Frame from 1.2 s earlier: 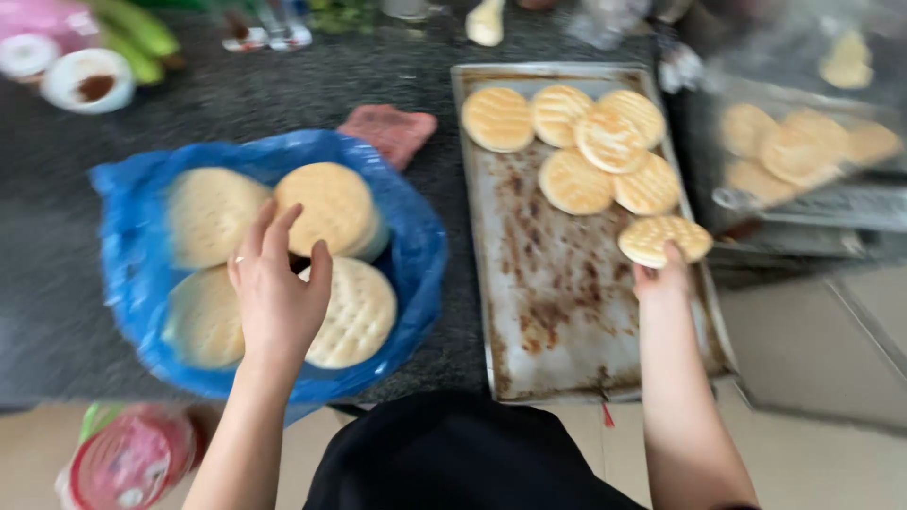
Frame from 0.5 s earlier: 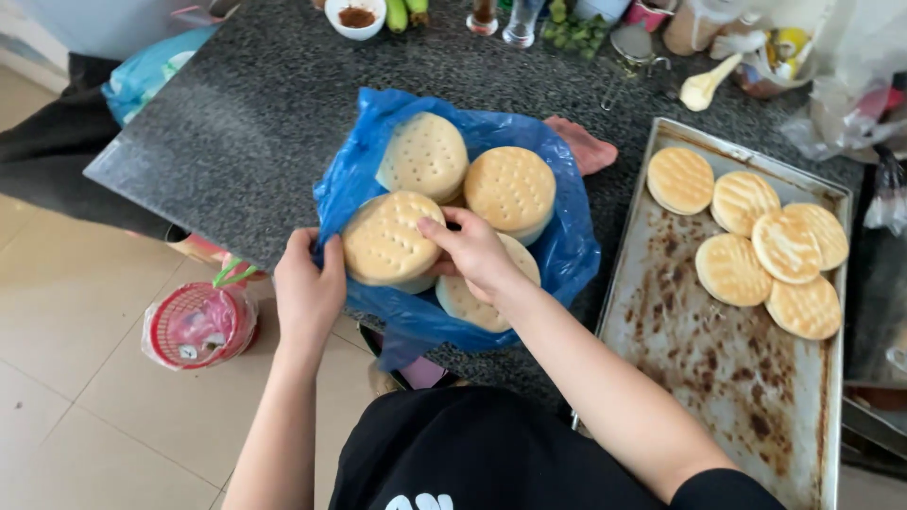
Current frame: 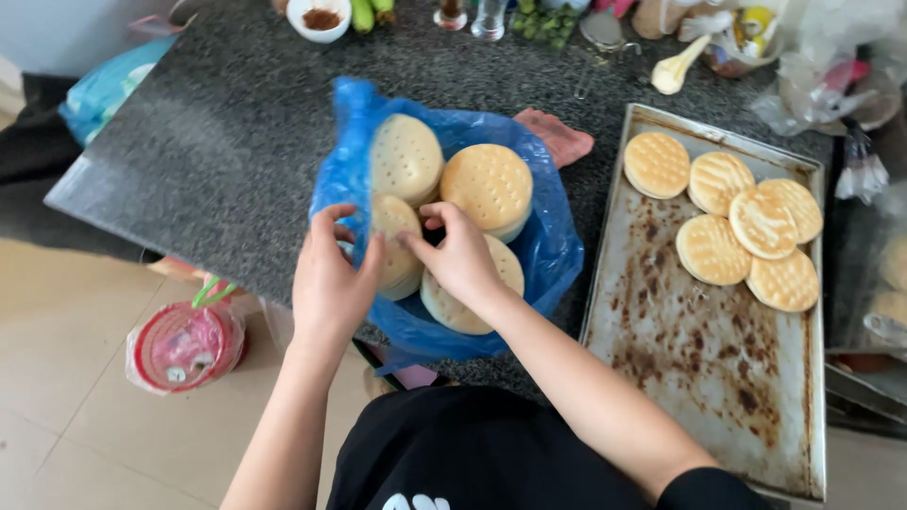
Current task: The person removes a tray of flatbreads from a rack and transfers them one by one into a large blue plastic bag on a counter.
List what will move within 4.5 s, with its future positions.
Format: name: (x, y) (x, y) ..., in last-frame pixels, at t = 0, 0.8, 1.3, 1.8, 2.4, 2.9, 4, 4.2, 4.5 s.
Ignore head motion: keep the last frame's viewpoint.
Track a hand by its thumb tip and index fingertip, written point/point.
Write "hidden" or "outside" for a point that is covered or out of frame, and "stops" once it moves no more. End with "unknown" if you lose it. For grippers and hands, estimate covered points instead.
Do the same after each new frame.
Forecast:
golden round flatbread: (713, 251) (710, 243) (554, 232) (477, 268) (482, 275) stops
round flatbread with mottled browning: (764, 222) (764, 222) (764, 222) (764, 222) (764, 222) (764, 222) (814, 217) (827, 233) (741, 222)
large blue plastic bag: (445, 227) (455, 230) (448, 213) (452, 218) (448, 209) (474, 216) (453, 229) stops
left hand: (379, 239)/(346, 211) (435, 232)/(400, 185) (491, 355)/(486, 331) (449, 360)/(456, 348) (473, 298)/(475, 273) (487, 336)/(493, 280) (510, 327)/(508, 249) (517, 289)/(507, 242) (523, 281)/(517, 244)
right hand: (405, 233)/(426, 216) (715, 250)/(704, 253) (598, 229)/(584, 217) (502, 249)/(495, 230) (574, 233)/(593, 231) (639, 234)/(631, 213) (818, 231)/(822, 230) (843, 247)/(836, 247) (777, 241)/(765, 242)

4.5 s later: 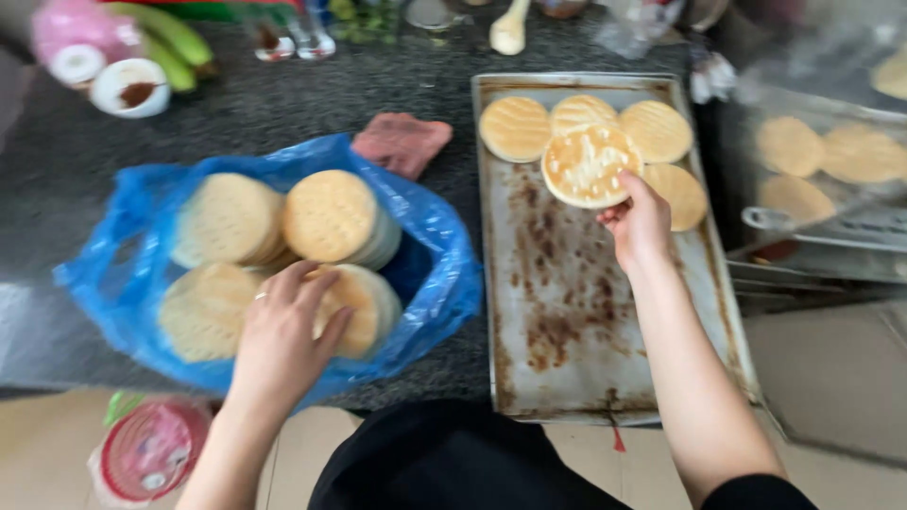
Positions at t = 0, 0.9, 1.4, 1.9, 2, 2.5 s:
round flatbread with mottled browning: (591, 166) (219, 319) (251, 304) stops
golden round flatbread: (673, 197) (673, 197) (661, 201) (662, 192) (635, 178) (308, 208)
left hand: (347, 311)/(330, 275) (231, 323)/(185, 277) (288, 304)/(239, 253) (287, 295)/(233, 249) (288, 293)/(232, 246) (276, 281)/(232, 231)
right hand: (628, 175)/(619, 178) (251, 279)/(259, 248) (625, 191)/(627, 181) (667, 186)/(663, 195) (635, 181)/(634, 176) (332, 202)/(343, 178)

